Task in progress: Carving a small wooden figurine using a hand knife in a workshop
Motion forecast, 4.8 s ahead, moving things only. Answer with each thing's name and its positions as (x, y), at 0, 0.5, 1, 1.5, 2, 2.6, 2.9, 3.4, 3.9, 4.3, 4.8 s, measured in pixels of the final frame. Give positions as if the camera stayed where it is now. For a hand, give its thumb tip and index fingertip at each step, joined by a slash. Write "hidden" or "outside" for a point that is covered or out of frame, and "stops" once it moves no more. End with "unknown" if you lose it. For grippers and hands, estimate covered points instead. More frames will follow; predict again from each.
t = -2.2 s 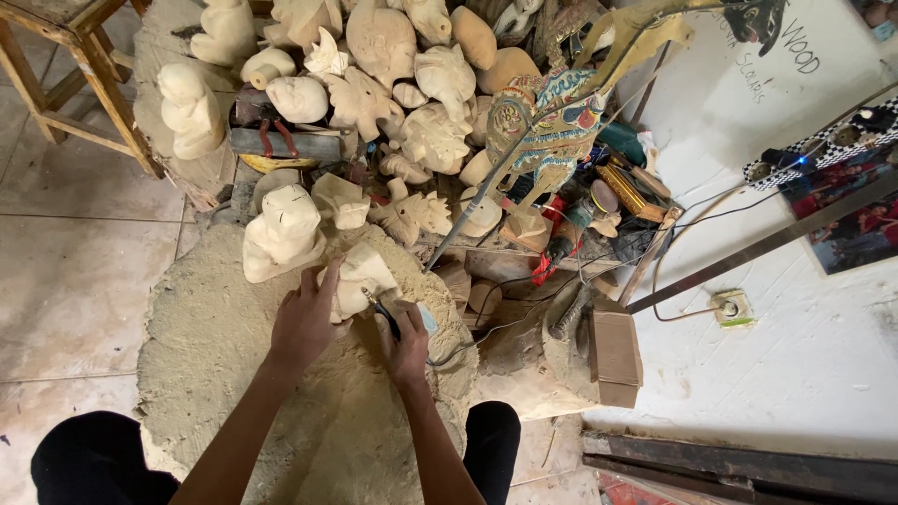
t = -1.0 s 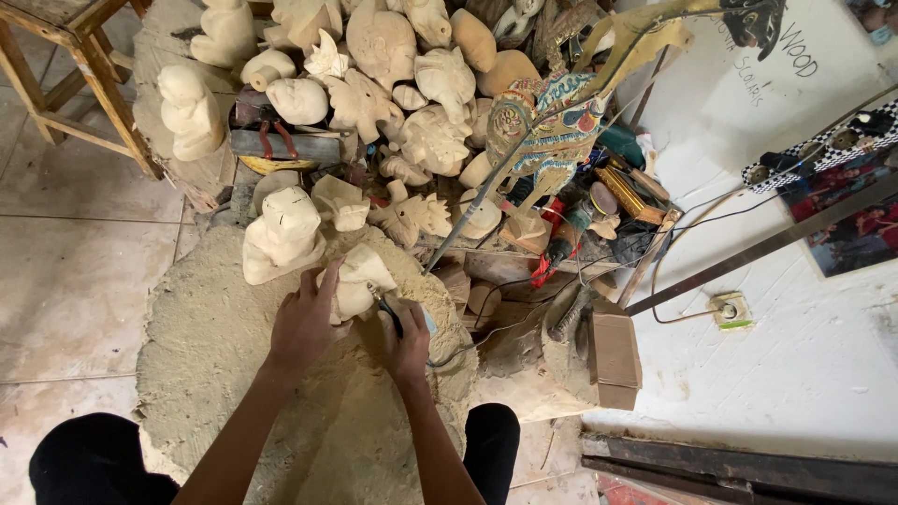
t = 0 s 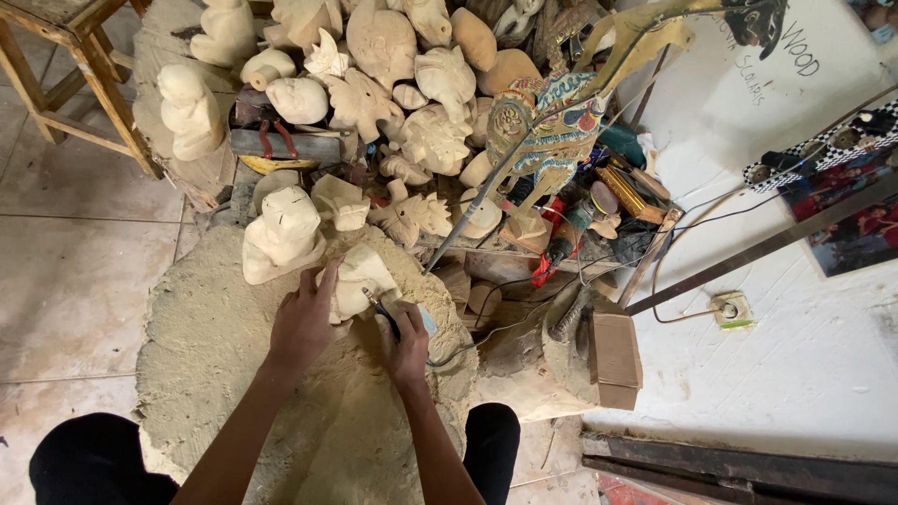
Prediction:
left hand: (346, 327)/(336, 258) (347, 325)/(335, 257) (347, 324)/(332, 253) (348, 324)/(330, 256) (349, 324)/(333, 257) (348, 324)/(327, 260) (356, 323)/(328, 261) (359, 314)/(323, 260) (366, 316)/(333, 264) (365, 317)/(330, 268) (360, 325)/(327, 267)

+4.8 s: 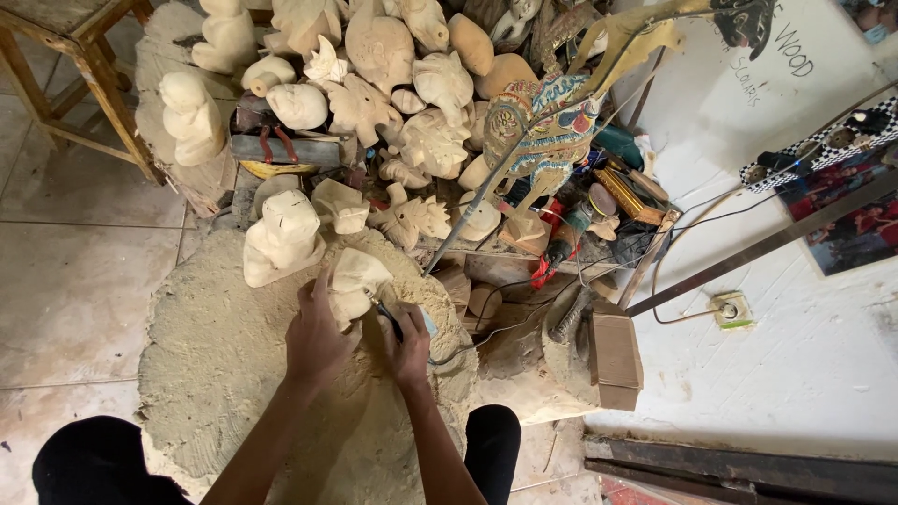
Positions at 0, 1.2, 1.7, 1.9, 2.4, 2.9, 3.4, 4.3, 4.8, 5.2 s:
small pale wooden figurine: (355, 288) (354, 286) (351, 283) (351, 286) (350, 279) (345, 313) stops
black corded carving tool: (389, 317) (385, 326) (407, 316) (410, 316) (401, 322) (426, 313) (407, 331) stops
left hand: (360, 326)/(327, 268) (360, 325)/(330, 265) (348, 321)/(329, 260) (354, 325)/(334, 263) (368, 302)/(345, 241) (368, 335)/(356, 268) (356, 318)/(362, 259) (372, 330)/(358, 266) stops
right hand: (379, 316)/(384, 311) (375, 321)/(379, 315) (398, 313)/(401, 306) (402, 313)/(405, 304) (394, 316)/(398, 306) (417, 310)/(418, 298) (396, 327)/(399, 320) (391, 326)/(396, 323) stops

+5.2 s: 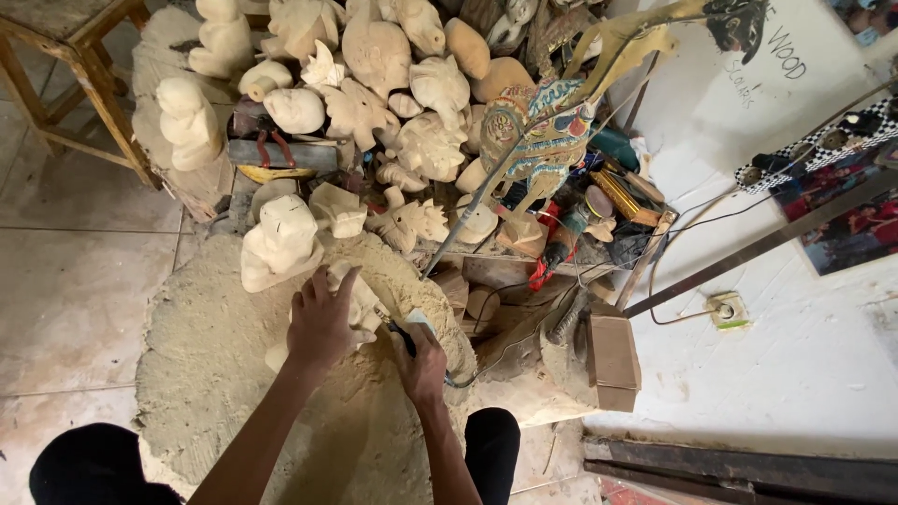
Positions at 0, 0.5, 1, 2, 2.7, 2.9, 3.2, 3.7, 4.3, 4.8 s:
left hand: (370, 338)/(352, 268) (371, 335)/(350, 265) (373, 335)/(352, 265) (363, 326)/(347, 265) (372, 341)/(363, 280) (367, 339)/(363, 282) (381, 343)/(374, 285) (383, 338)/(371, 281) stops
right hand: (388, 328)/(395, 332) (391, 328)/(397, 332) (386, 328)/(393, 332) (393, 328)/(399, 327) (404, 326)/(403, 316) (404, 327)/(405, 317) (408, 324)/(409, 314) (402, 320)/(406, 316) stops

